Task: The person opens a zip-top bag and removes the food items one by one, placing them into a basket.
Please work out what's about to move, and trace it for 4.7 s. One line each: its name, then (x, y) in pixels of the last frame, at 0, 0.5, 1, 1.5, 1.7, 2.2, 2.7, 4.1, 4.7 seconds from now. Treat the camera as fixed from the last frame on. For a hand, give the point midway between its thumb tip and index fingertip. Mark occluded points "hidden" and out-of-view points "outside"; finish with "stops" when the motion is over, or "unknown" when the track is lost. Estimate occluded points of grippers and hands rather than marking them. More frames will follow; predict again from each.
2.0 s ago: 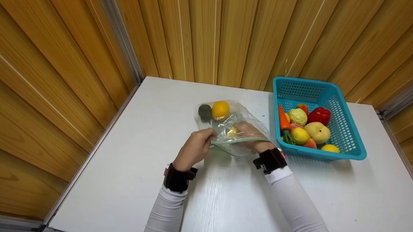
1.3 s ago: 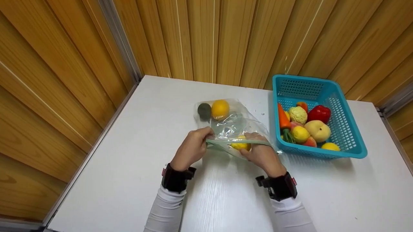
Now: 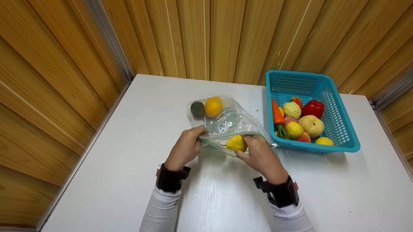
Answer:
yellow pear: (237, 144) (239, 145) (244, 145) (269, 132) (285, 126) (311, 128) (313, 133) (320, 139) (320, 139)
right hand: (241, 146) (244, 146) (249, 145) (275, 133) (292, 126) (319, 127) (323, 131) (248, 150) (238, 143)

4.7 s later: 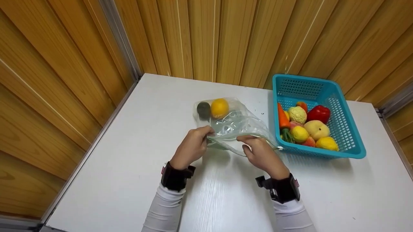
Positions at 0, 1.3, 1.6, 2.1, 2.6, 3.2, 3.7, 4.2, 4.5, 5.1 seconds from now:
orange: (220, 108) (220, 108) (220, 108) (219, 107) (221, 107) (223, 115) (225, 119) (226, 120) (225, 125) (234, 133)
left hand: (214, 140) (214, 139) (214, 139) (213, 138) (213, 138) (213, 138) (214, 138) (210, 138) (207, 139) (206, 139)
right hand: (244, 145) (219, 131) (221, 122) (217, 114) (223, 115) (222, 115) (226, 122) (225, 128) (227, 130) (235, 138)

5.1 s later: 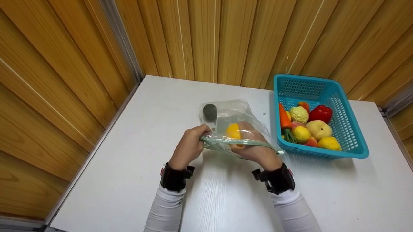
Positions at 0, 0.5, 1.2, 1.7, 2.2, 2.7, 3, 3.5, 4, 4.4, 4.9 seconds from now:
orange: (235, 133) (236, 143) (243, 148) (248, 151) (253, 155) (261, 156) (267, 156) (282, 148) (288, 138) (296, 127) (303, 107)
left hand: (207, 140) (210, 141) (213, 142) (214, 143) (212, 142) (212, 141) stops
right hand: (237, 138) (239, 145) (246, 155) (251, 155) (254, 155) (262, 155) (269, 154) (285, 146) (295, 135) (304, 122) (308, 103)

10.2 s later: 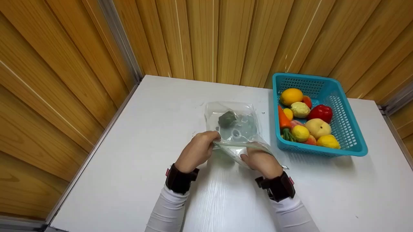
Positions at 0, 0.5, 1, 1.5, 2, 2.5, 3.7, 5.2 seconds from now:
clear zip-top bag with green seal: (236, 131) (236, 131) (227, 125) (230, 128) (239, 132) (239, 131) (240, 134) (243, 134)
dark green avocado: (227, 119) (227, 119) (227, 119) (227, 119) (233, 128) (234, 130) (237, 136) (241, 144)
right hand: (247, 152) (238, 141) (231, 132) (232, 134) (238, 129) (236, 134) (236, 139) (243, 148)

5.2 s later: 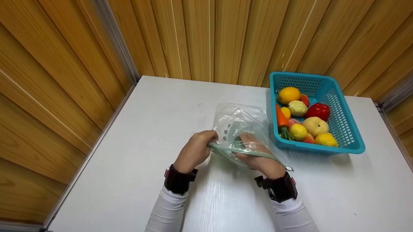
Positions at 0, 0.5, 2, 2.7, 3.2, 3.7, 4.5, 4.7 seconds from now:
clear zip-top bag with green seal: (241, 134) (244, 134) (242, 127) (235, 126) stops
dark green avocado: (237, 145) (240, 146) (249, 151) (266, 151) (281, 140) (302, 124) (313, 109) (310, 108)
right hand: (241, 148) (241, 148) (251, 151) (267, 150) (284, 140) (308, 123) (316, 107) (314, 106)

